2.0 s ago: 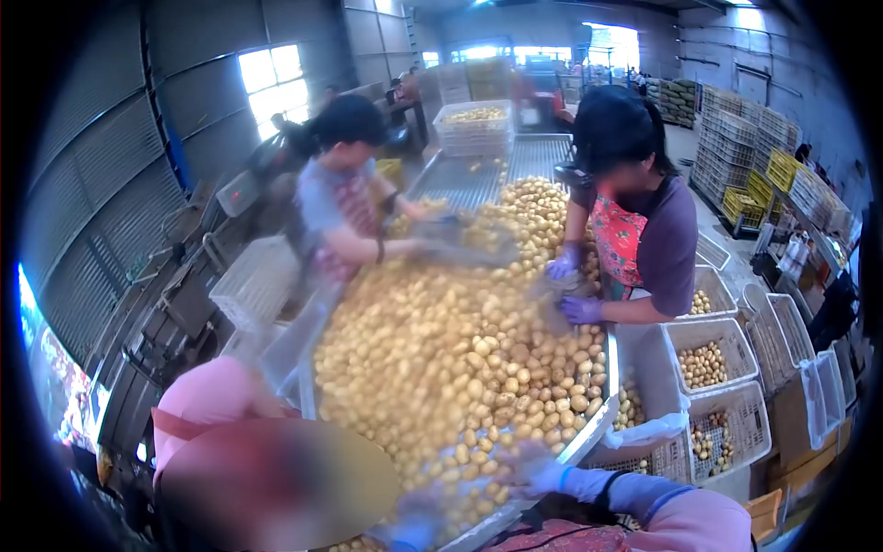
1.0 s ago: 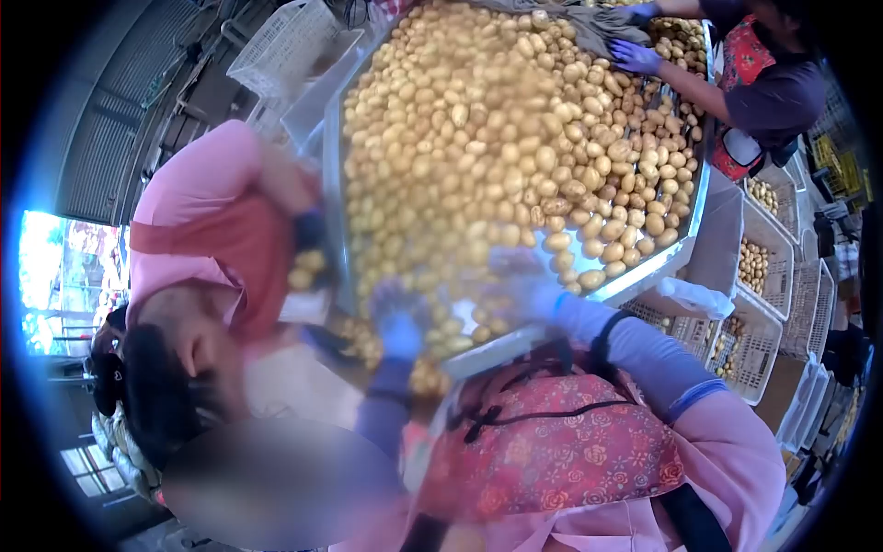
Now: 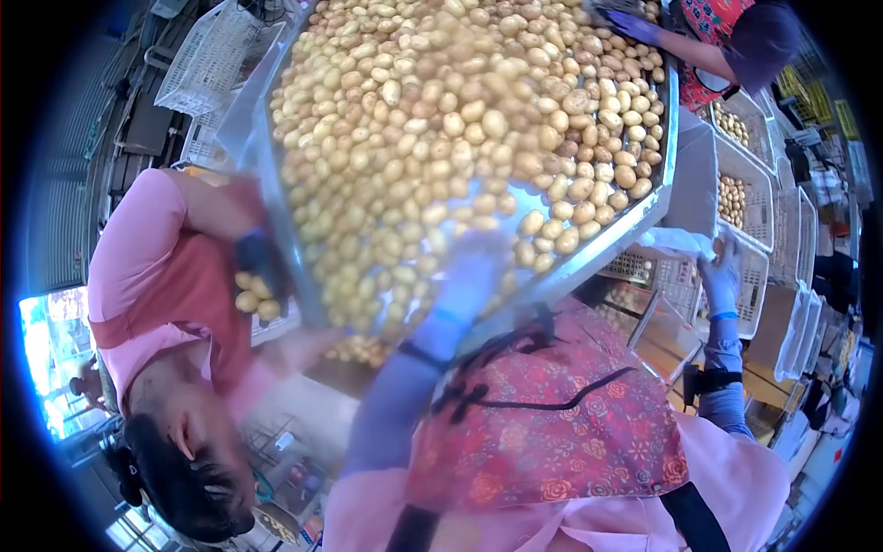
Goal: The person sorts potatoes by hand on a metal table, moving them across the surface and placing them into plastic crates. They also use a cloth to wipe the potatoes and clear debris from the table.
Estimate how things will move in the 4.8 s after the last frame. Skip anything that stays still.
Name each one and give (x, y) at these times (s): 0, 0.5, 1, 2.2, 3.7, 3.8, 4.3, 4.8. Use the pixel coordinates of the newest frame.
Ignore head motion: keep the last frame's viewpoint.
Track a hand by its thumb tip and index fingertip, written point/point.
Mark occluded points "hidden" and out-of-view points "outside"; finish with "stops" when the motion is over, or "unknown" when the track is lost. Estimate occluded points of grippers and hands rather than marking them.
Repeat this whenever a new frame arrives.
handful of brownish potatoes: hidden hidden hidden hidden (758, 209) (783, 202) hidden hidden
left hand: (502, 257)/(501, 237) (509, 207)/(505, 201) (505, 280)/(503, 246) (582, 149)/(580, 137) (639, 196)/(637, 188) (588, 174)/(584, 169) (620, 229)/(621, 189) (511, 275)/(501, 239)
right hand: (702, 252)/(718, 233) (582, 265)/(573, 243) (735, 254)/(725, 235) (599, 175)/(593, 150) (767, 223)/(752, 206) (782, 218)/(766, 207) (657, 196)/(634, 185) (524, 158)/(519, 128)

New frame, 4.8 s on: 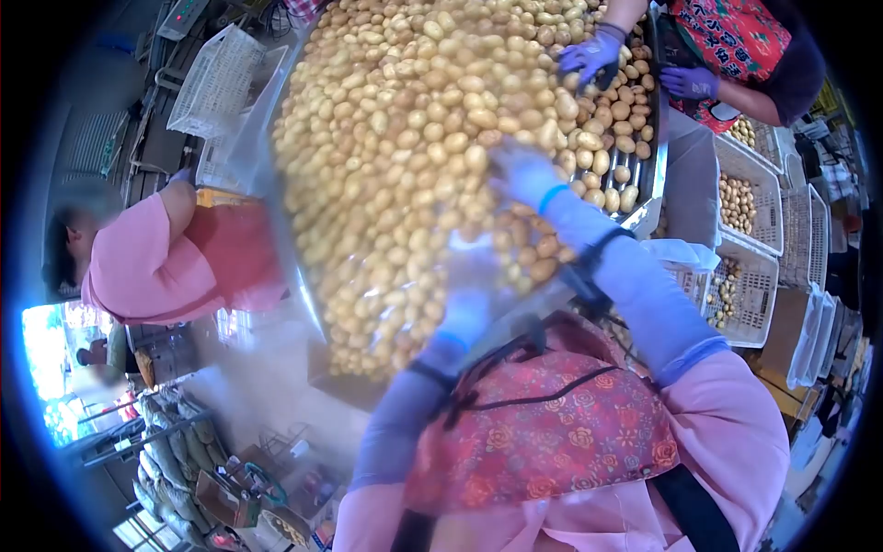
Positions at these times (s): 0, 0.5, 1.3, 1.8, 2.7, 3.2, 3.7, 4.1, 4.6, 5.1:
left hand: (495, 295)/(484, 261) (474, 234)/(469, 208) (534, 286)/(534, 247) (430, 341)/(415, 311) (459, 282)/(459, 273) (512, 249)/(504, 238) (559, 300)/(562, 271) (419, 305)/(395, 279) (424, 329)/(404, 301) (442, 332)/(433, 306)
right hand: (501, 182)/(495, 153) (491, 183)/(500, 182) (687, 230)/(680, 212) (488, 266)/(474, 258) (603, 289)/(601, 266) (641, 330)/(638, 320) (610, 302)/(592, 287) (580, 251)/(573, 227) (509, 238)/(501, 218) (557, 265)/(544, 230)

